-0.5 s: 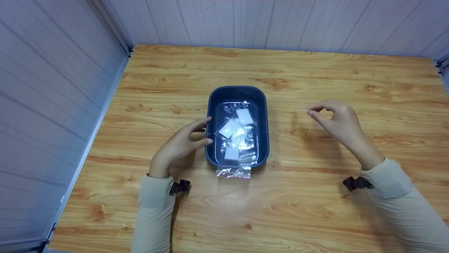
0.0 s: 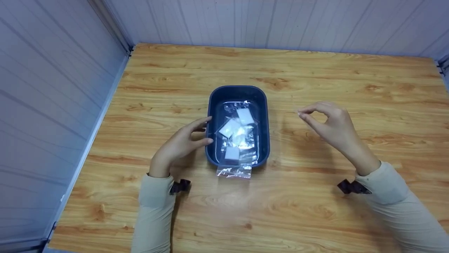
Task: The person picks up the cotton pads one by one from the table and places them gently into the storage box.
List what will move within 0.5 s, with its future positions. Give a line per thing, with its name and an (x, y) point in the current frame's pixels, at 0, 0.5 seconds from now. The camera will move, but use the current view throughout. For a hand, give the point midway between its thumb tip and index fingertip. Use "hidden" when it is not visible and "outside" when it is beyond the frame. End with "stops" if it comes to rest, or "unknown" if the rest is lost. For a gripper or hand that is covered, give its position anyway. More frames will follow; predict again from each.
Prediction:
cotton pad in clear plastic bag: (297, 112) (282, 108)
right hand: (298, 113) (287, 116)

